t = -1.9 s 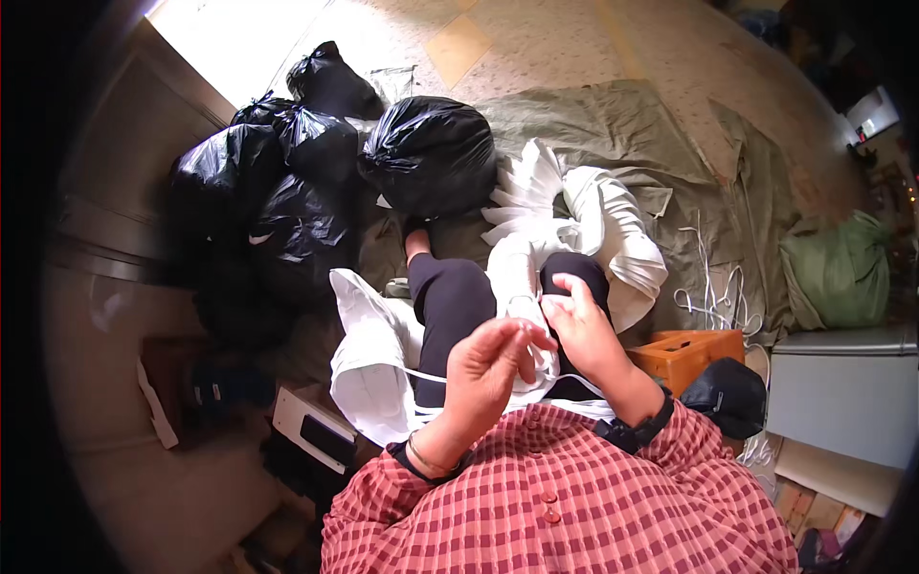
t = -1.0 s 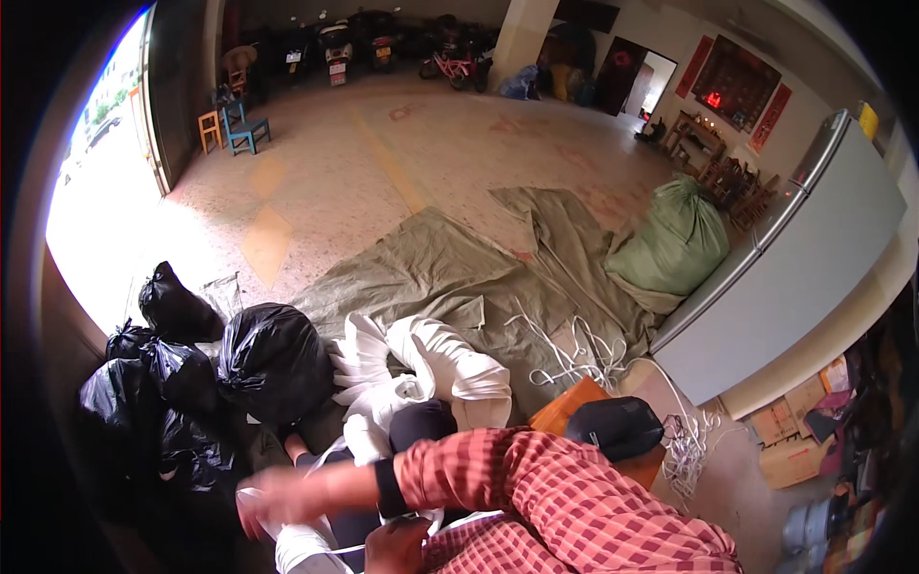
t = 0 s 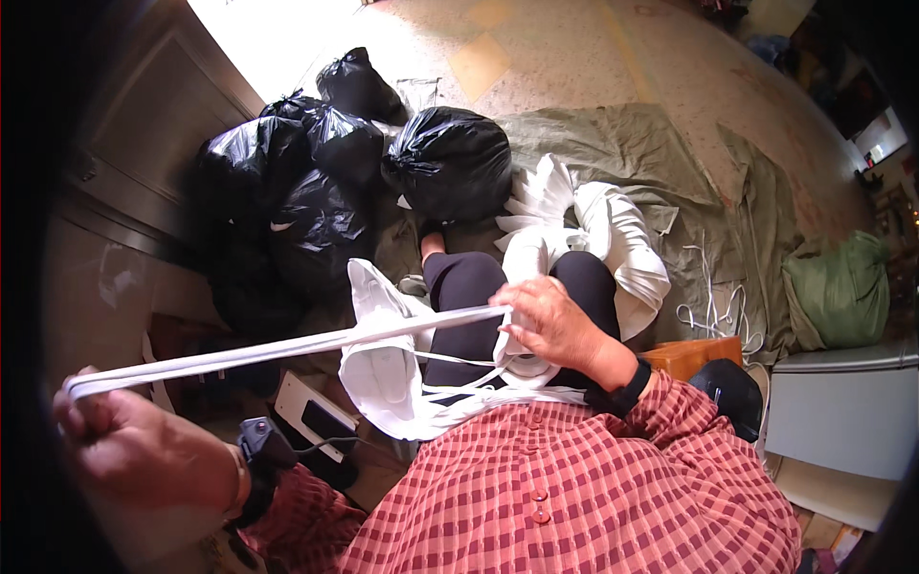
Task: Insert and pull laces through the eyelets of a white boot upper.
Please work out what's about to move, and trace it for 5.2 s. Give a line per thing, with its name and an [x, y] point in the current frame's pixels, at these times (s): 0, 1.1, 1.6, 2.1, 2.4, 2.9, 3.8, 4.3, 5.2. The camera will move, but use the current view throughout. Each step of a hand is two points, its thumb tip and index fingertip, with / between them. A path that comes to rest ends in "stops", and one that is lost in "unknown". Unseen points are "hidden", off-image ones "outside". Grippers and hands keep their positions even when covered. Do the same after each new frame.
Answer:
white boot upper: [526, 323] [506, 336] [510, 337] [532, 331] [529, 330] [533, 327] [540, 331] [543, 327] [535, 328]
white flat shoelace: [302, 344] [539, 340] [544, 341] [549, 338] [544, 333] [549, 325] [549, 307] [553, 317] [527, 317]
black cap: [729, 395] [748, 398] [752, 403] [731, 376] stops
left hand: [70, 385]/[79, 383] [518, 328]/[508, 326] [520, 332]/[511, 328] [533, 344]/[533, 333] [527, 348]/[531, 330] [537, 336]/[539, 324] [535, 338]/[543, 326] [539, 338]/[546, 327] [535, 359]/[543, 342]
right hand: [508, 333]/[496, 301] [665, 400]/[675, 382] [663, 437]/[669, 415] [610, 328]/[609, 314] [558, 303]/[558, 292] [551, 294]/[558, 283] [556, 299]/[552, 286] [556, 299]/[555, 288] [545, 327]/[527, 311]

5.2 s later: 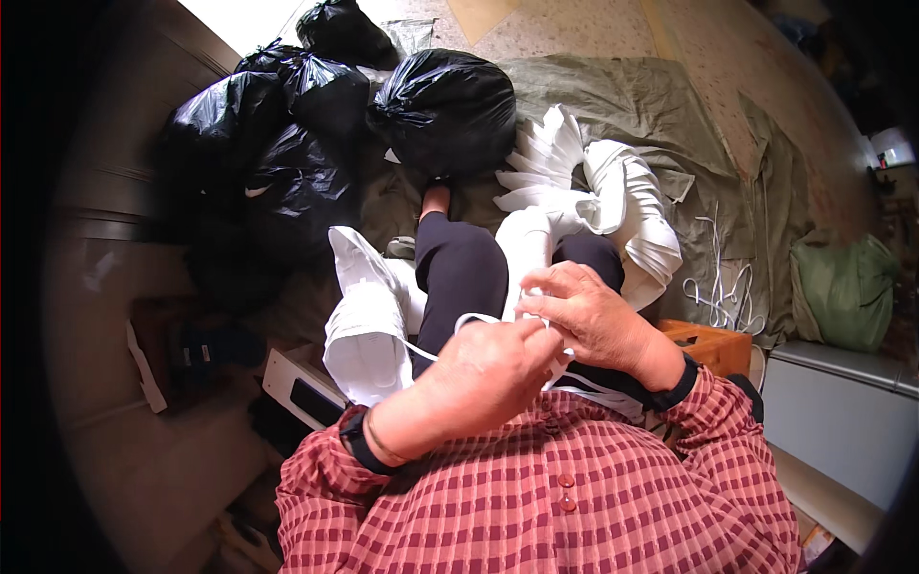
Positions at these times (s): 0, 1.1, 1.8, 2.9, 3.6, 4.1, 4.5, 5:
white flat shoelace: [528, 316] [530, 291] [532, 287] [531, 290] [534, 282] [538, 292] [544, 287] [544, 306]
left hand: [535, 370]/[545, 354] [161, 284]/[167, 280] [494, 304]/[497, 292] [504, 300]/[498, 294] [509, 305]/[518, 293] [538, 290]/[535, 283] [540, 293]/[543, 286] [510, 279]/[509, 273]
right hand: [547, 324]/[528, 306] [815, 294]/[805, 289] [582, 302]/[572, 289] [559, 310]/[567, 301] [558, 303]/[556, 296] [546, 290]/[539, 284] [549, 290]/[559, 264] [547, 311]/[549, 246]

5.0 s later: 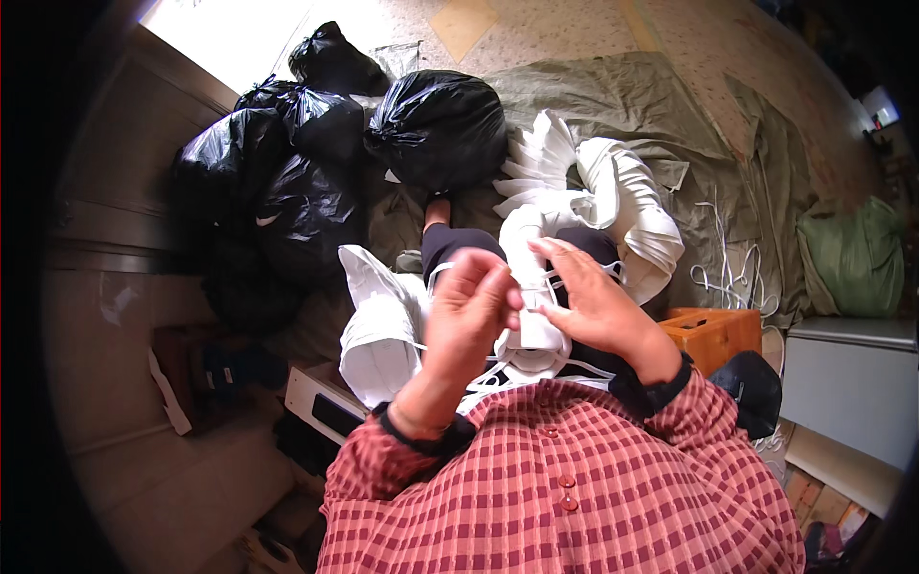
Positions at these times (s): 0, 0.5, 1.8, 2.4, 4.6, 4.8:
white flat shoelace: [528, 291] [326, 410] [551, 322] [520, 324] [523, 295] [521, 292]
left hand: [494, 270]/[493, 264] [114, 424]/[126, 389] [534, 347]/[542, 327] [500, 349]/[496, 336] [319, 284]/[324, 301] [258, 281]/[270, 290]
right hand: [543, 303]/[536, 240] [517, 333]/[504, 308] [559, 292]/[549, 275] [544, 281]/[554, 262] [736, 267]/[730, 279] [754, 245]/[746, 250]

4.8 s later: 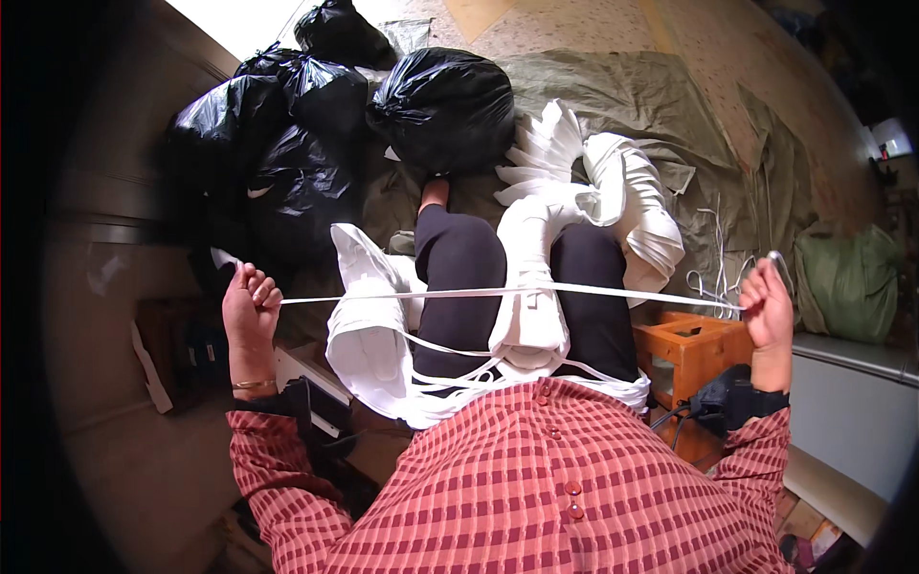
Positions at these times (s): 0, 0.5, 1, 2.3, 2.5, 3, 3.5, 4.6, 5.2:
white flat shoelace: [527, 288] [536, 270] [537, 276] [525, 284] stops
left hand: [245, 258]/[257, 268] [511, 304]/[498, 296] [531, 303]/[517, 296] [207, 244]/[223, 237] [303, 239]/[320, 220] [496, 294]/[499, 287] [501, 294]/[497, 295] [499, 311]/[497, 290] [502, 305]/[515, 285]
right hand: [760, 261]/[752, 265] [560, 283]/[559, 276] [561, 273]/[564, 263] [815, 249]/[807, 239] [827, 236]/[820, 223] [581, 299]/[577, 291] [578, 301]/[565, 289] [557, 320]/[562, 296] [558, 299]/[551, 288]

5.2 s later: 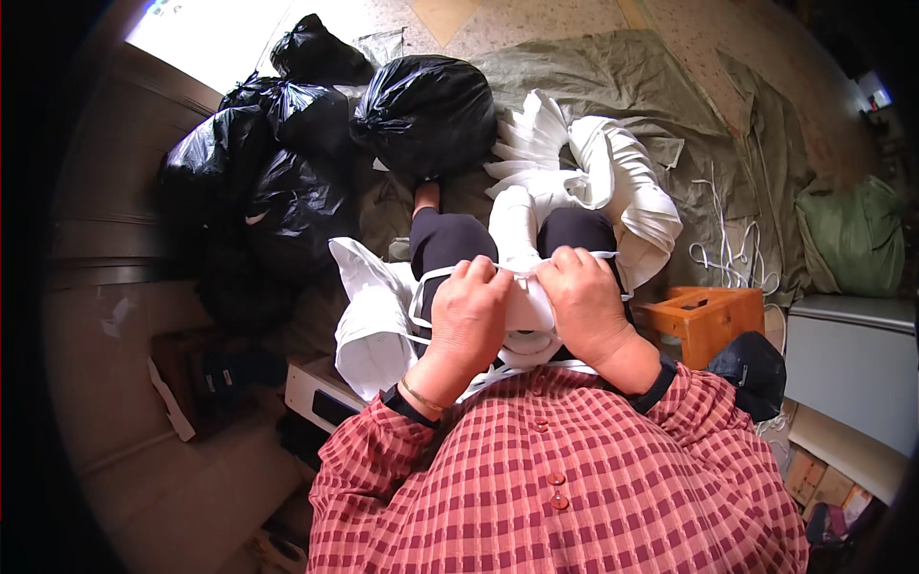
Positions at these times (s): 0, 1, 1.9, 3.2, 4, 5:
white flat shoelace: [520, 273] [531, 271] [529, 272] [436, 191] [520, 280] [522, 280]
left hand: [495, 297]/[506, 276] [502, 308]/[505, 297] [511, 293]/[517, 280] [257, 66]/[260, 57] [510, 304]/[507, 288] [504, 280]/[486, 294]
right hand: [549, 285]/[541, 274] [549, 308]/[541, 279] [544, 290]/[538, 271] [552, 290]/[537, 274] [539, 286]/[524, 266] [533, 274]/[527, 245]

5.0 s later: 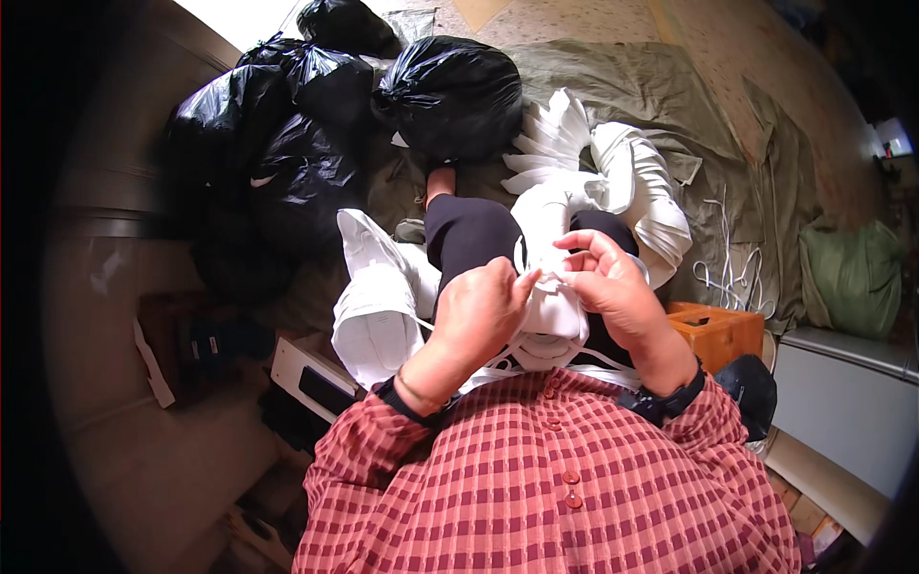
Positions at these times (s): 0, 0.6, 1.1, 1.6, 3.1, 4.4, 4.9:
white flat shoelace: [546, 277] [538, 288] [567, 282] [570, 280] [559, 265] [550, 282] [549, 288]
left hand: [526, 275]/[504, 287] [339, 310]/[326, 313] [538, 290]/[538, 279] [535, 285]/[513, 288] [494, 325]/[506, 308] [311, 257]/[315, 248] [406, 268]/[402, 245]
right hand: [560, 273]/[555, 242] [622, 275]/[620, 255] [612, 277]/[613, 262] [631, 242]/[638, 232] [568, 266]/[552, 289] [801, 233]/[787, 230] [695, 272]/[692, 256]

